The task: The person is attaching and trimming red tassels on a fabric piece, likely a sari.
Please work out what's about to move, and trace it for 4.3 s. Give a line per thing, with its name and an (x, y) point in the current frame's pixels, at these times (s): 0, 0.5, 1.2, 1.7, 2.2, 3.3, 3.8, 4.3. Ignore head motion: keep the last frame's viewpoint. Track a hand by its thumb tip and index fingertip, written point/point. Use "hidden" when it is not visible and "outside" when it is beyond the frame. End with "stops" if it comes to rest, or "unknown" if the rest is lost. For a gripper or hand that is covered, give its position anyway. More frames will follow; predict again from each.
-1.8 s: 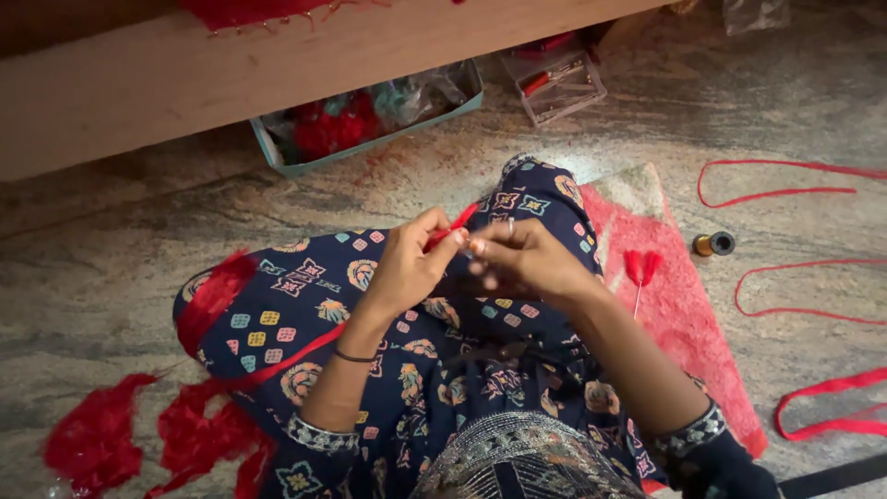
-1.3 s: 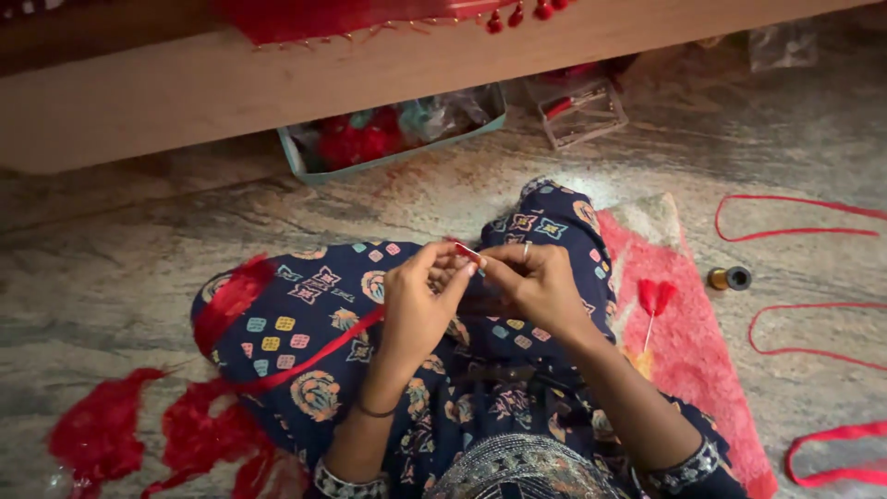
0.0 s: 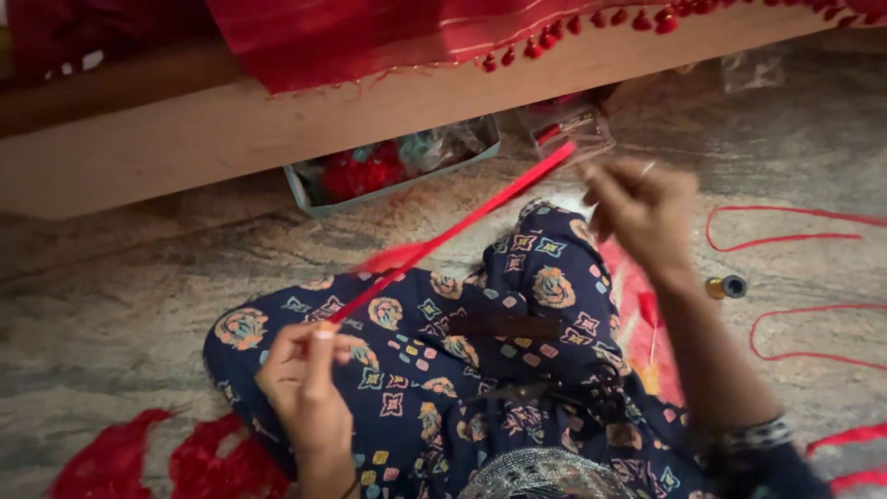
red silk thread bundle: (437, 243) (593, 76) (604, 117) (616, 160) (655, 85) (545, 265) (522, 267) (525, 263)
brown comb: (506, 327) (506, 327) (506, 327) (506, 327) (470, 354) (596, 231) (674, 237) (542, 274)
left hand: (324, 327)/(333, 328) (494, 226)/(500, 225) (542, 223)/(545, 214) (626, 98)/(632, 84) outside (481, 302)/(491, 294) (419, 306)/(431, 310) (443, 302)/(452, 299)
right hand: (585, 172)/(579, 175) (863, 7)/(840, 38) unknown

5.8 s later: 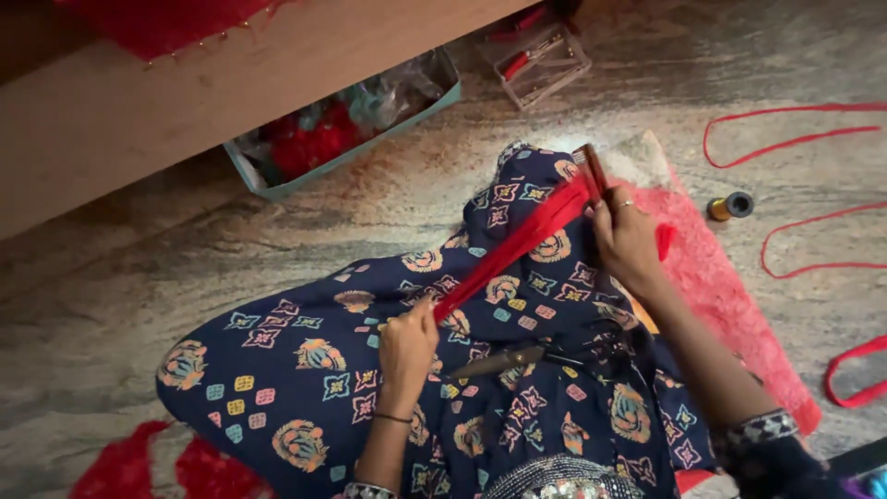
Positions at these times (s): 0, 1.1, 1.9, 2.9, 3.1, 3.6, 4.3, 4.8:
red silk thread bundle: (516, 245) (513, 255) (507, 246) (499, 264) (494, 266) (489, 247) (489, 238) (472, 205)
brown comb: (597, 175) (637, 156) (489, 254) hidden hidden (587, 178) (599, 232) (599, 232)
red sari with tassels: (173, 22) (173, 22) (173, 22) (173, 22) (173, 22) (173, 22) (173, 22) outside
long metal needle: hidden hidden hidden (398, 332) (393, 313) hidden hidden hidden
left hand: (427, 306)/(427, 303) (416, 327)/(413, 333) (413, 321)/(410, 331) (412, 324)/(410, 317) (395, 318)/(395, 308) (407, 328)/(405, 309) (471, 202)/(474, 194) (370, 67)/(369, 59)
right hand: (592, 206)/(596, 201) (606, 209)/(611, 204) (521, 274)/(506, 251) unknown

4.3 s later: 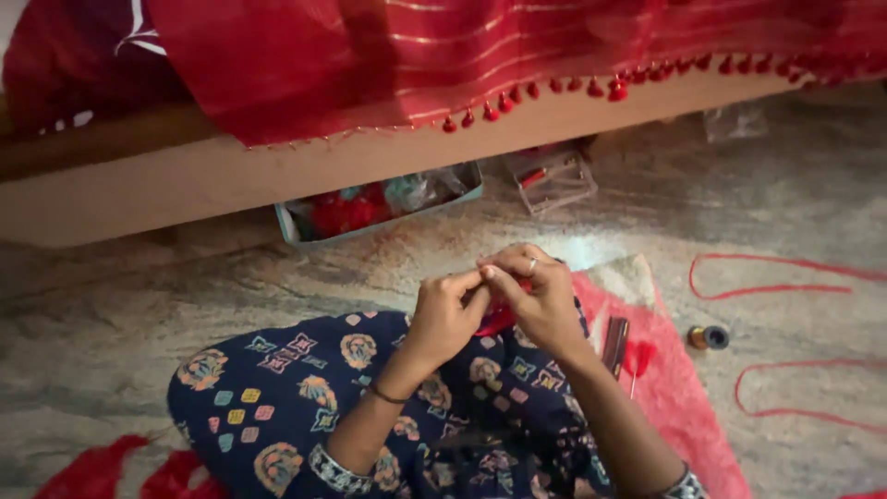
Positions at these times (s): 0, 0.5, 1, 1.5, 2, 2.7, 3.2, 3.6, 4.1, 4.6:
red silk thread bundle: (499, 316) (491, 286) (509, 257) (497, 255) (495, 253) (494, 260) (467, 264) (490, 223) (465, 225) (447, 155)
red sari with tassels: (430, 62) (416, 31) (400, 41) (393, 43) (392, 17) (397, 18) (390, 3) (387, 0) outside (445, 23)
long metal needle: hidden hidden (480, 176) (479, 178) (467, 178) (431, 172) hidden hidden hidden hidden
left hand: (489, 282)/(492, 275) (427, 159)/(426, 152) (443, 182)/(443, 183) (436, 190)/(445, 186) (429, 192)/(439, 181) (435, 192)/(445, 185) (442, 175)/(437, 174) (472, 169)/(480, 145) (445, 145)/(468, 147) (440, 131)/(463, 141)
right hand: (496, 270)/(491, 259) (497, 225)/(490, 200) (476, 184)/(474, 184) (475, 185)/(476, 187) (469, 187)/(468, 189) (458, 185)/(455, 177) (457, 167)/(455, 146) (475, 147)/(474, 141) (455, 100)/(457, 100) outside

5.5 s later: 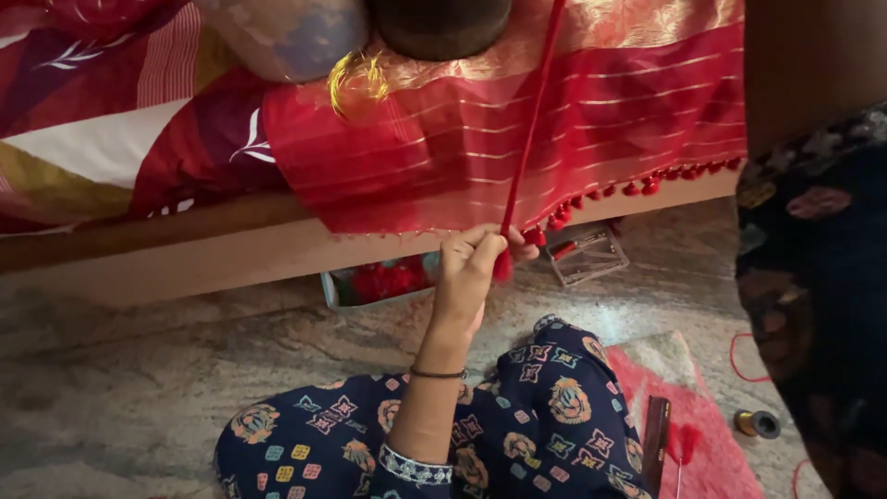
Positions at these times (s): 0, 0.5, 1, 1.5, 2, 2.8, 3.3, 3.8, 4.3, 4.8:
red silk thread bundle: (529, 132) (538, 135) (534, 320) (489, 312) (510, 276) (529, 257) (513, 257) (501, 279) (502, 265) (492, 274)
brown comb: (654, 441) (654, 441) (654, 441) (654, 441) (654, 441) (652, 418) (662, 326) (554, 247) (551, 240) (614, 355)
red sari with tassels: (513, 132) (513, 129) (485, 146) (503, 124) (503, 132) (456, 186) (464, 163) (492, 138) (493, 144) (486, 137)
left hand: (499, 237)/(520, 240) (498, 238)/(509, 218) (498, 229)/(485, 235) (479, 239)/(466, 248) (480, 220)/(495, 219) (506, 215)/(522, 216) (506, 215)/(522, 216) (491, 221)/(504, 225) (498, 227)/(503, 219) (491, 230)/(504, 235)

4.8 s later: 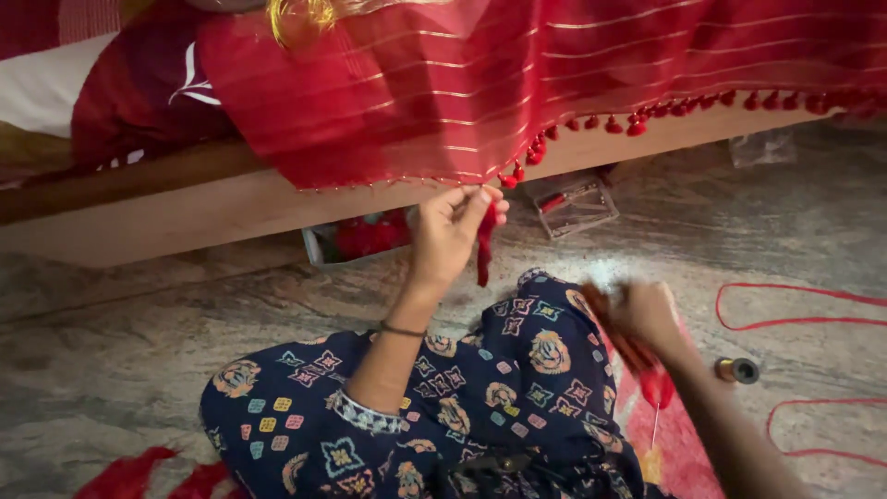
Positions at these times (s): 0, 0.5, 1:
red sari with tassels: (478, 86) (513, 75) (507, 70)
left hand: (485, 192)/(499, 196) (486, 219)/(487, 218) (481, 204)/(495, 204)
right hand: (596, 295)/(612, 300) (488, 191)/(475, 198) (486, 224)/(471, 222)

